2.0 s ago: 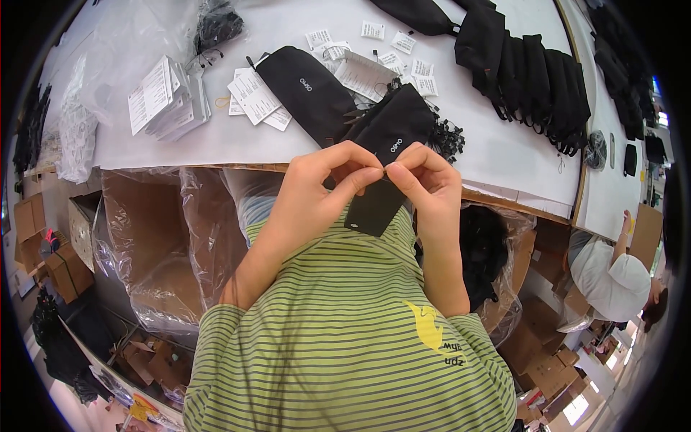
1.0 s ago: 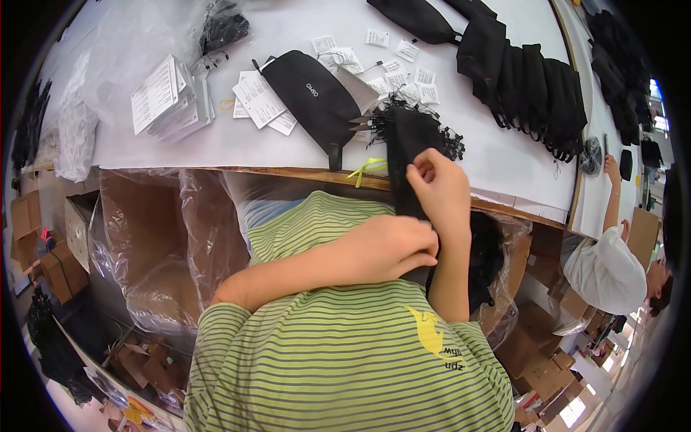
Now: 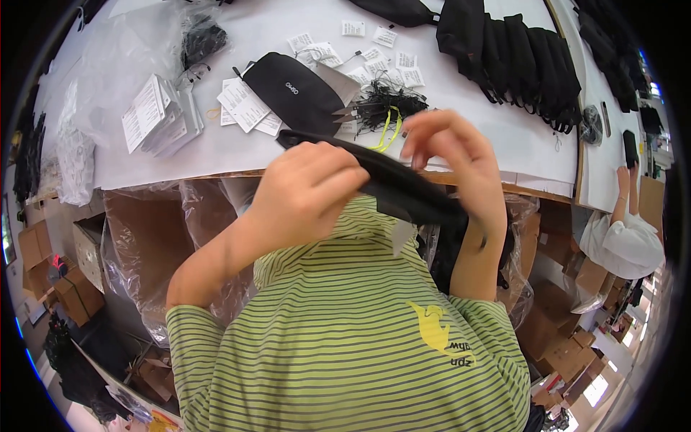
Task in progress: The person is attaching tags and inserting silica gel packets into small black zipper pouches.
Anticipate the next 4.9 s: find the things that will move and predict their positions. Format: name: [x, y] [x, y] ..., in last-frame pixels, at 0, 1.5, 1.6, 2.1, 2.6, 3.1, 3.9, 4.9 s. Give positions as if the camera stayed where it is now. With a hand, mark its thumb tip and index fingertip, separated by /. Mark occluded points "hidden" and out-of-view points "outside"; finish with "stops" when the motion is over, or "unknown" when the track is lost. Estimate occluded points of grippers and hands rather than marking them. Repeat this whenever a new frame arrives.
black zipper pouch: [378, 178] [336, 193] [339, 194] [351, 194] [349, 194] [356, 185] [337, 86] [348, 108]
black hang tag: [395, 210] [417, 134] [407, 138] [425, 122] hidden hidden hidden hidden
left hand: [347, 194]/[357, 181] [314, 211]/[307, 196] [315, 211]/[308, 196] [321, 215]/[318, 201] [335, 210]/[332, 200] [299, 39]/[292, 30] [334, 101]/[324, 85] [333, 107]/[337, 97]
right hand: [431, 147]/[407, 132] [425, 119]/[404, 132] [414, 126]/[390, 140] [417, 119]/[412, 132] [364, 208]/[377, 193] [391, 211]/[402, 194] [373, 134]/[386, 128] [384, 127]/[390, 118]

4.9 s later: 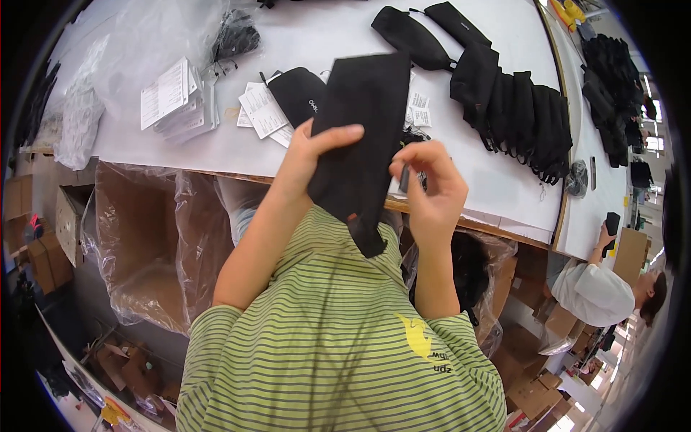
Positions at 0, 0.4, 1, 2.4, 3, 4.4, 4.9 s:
black zipper pouch: [362, 135] [332, 119] [363, 129] [472, 76] stops
black hang tag: hidden hidden hidden [261, 105] [253, 109] [254, 130] [331, 167]
black tag string: hidden hidden hidden hidden [478, 156] [392, 157] [367, 149]
left hand: [359, 133]/[361, 124] [325, 109]/[331, 101] [319, 116]/[303, 87] [270, 119]/[249, 94] [256, 112]/[242, 103] [261, 126]/[250, 112] [332, 174]/[300, 172]
right hand: [400, 159]/[407, 153] [375, 190]/[387, 177] [403, 174]/[412, 147] [411, 120]/[417, 121] [491, 160]/[493, 160] [394, 160]/[398, 158] [371, 156]/[380, 153]

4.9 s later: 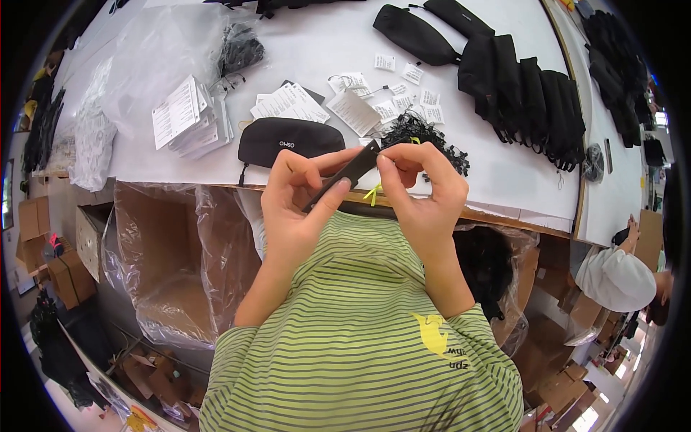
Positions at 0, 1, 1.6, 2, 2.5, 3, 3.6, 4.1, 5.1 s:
black zipper pouch: [292, 141] [292, 141] [287, 145] [294, 151] [285, 144] [288, 154] [285, 156] [285, 167] [316, 161]
black hang tag: [345, 175] [352, 243] [368, 191] [356, 187] [338, 183] [355, 192] [356, 211] [357, 227] [368, 211]
black tag string: [379, 154] [363, 204] [385, 190] [332, 194] [363, 183] [358, 192] [355, 200] [348, 208] hidden
left hand: [346, 182]/[316, 182] [354, 211]/[356, 202] [333, 183]/[341, 170] [326, 200]/[318, 194] [280, 185]/[281, 180] [328, 196]/[329, 198] [354, 209]/[346, 211] [350, 227]/[342, 227] [315, 185]/[318, 164]
right hand: [384, 160]/[392, 157] [369, 207]/[369, 204] [387, 193]/[387, 197] [341, 199]/[342, 193] [368, 187]/[374, 181] [378, 183]/[379, 174] [360, 205]/[360, 193] [347, 192]/[342, 182] [363, 169]/[341, 150]

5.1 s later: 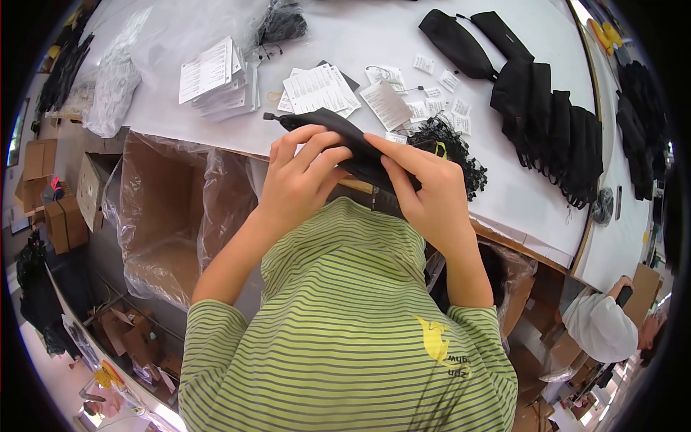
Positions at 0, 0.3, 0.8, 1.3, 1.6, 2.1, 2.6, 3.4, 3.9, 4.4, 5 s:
black zipper pouch: [348, 143] [338, 145] [357, 153] [322, 166] [348, 195] [354, 204] [386, 210] [371, 207] [372, 185] [396, 150] [374, 140]
black hang tag: [387, 203] [387, 210] [376, 198] [463, 189] [480, 147] [429, 140] [386, 172] hidden hidden hidden hidden
white printed tag card: [385, 105] [385, 105] [385, 105] [385, 105] [385, 105] [385, 105] [385, 105] [417, 82] [407, 92] stops
left hand: [336, 168]/[345, 147] [334, 174]/[346, 161] [333, 177]/[322, 162] [302, 181]/[302, 158] [327, 208]/[323, 195] [342, 228]/[335, 216] [374, 214]/[378, 200] [397, 72]/[392, 60] [399, 59]/[395, 53] [394, 127]/[395, 99] [386, 161]/[380, 131]
right hand: [391, 161]/[374, 137] [389, 169]/[371, 145] [380, 198]/[406, 138] [462, 196]/[456, 184] [488, 148]/[478, 153] [446, 138]/[427, 150] [406, 192]/[414, 193] [409, 242]/[420, 233] [411, 224]/[422, 214] [430, 193]/[440, 186] [450, 170]/[439, 156]

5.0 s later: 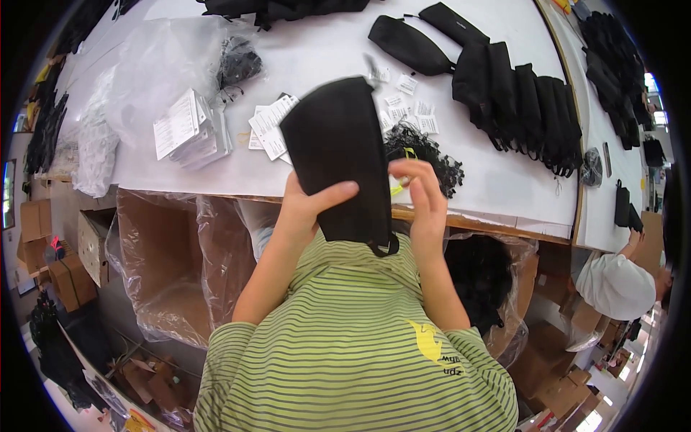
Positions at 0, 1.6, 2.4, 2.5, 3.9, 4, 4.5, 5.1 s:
black zipper pouch: [343, 160] [342, 157] [316, 148] [310, 138] [504, 79] stops
black hang tag: hidden hidden hidden hidden [283, 117] [283, 117] [274, 134] [315, 150]
left hand: [348, 183]/[340, 154] [340, 161]/[347, 153] [308, 149]/[320, 143] [299, 146]/[313, 138] [294, 133]/[272, 108] [290, 132]/[267, 106] [267, 129]/[255, 125] [314, 145]/[302, 129]
right hand: [414, 176]/[402, 165] [377, 188]/[385, 184] [372, 188]/[388, 173] [373, 199]/[394, 166] [402, 128]/[410, 122] [395, 120]/[403, 116] [374, 134]/[377, 135] [353, 160]/[357, 157]

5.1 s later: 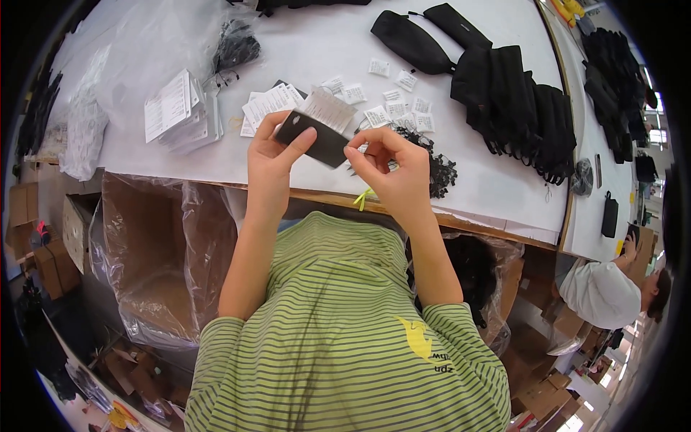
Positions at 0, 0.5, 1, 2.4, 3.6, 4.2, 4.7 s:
black hang tag: [313, 139] [332, 161] [339, 193] [358, 162] hidden [324, 202] [347, 171]
black tag string: [350, 150] [369, 144] [358, 163] [382, 157] [328, 179] [334, 184] [344, 183]
bunch of black pouches: hidden hidden hidden outside [339, 61] stops
left hand: [312, 134]/[301, 117] [339, 166]/[342, 142] [333, 180]/[345, 167] outside [309, 187]/[302, 182] [282, 175]/[280, 174] [327, 190]/[323, 182]
right hand: [352, 153]/[356, 149] [363, 149]/[369, 143] [362, 167]/[366, 157] [384, 147]/[381, 156] [337, 184]/[339, 180] [337, 187]/[341, 181] [359, 173]/[363, 180]

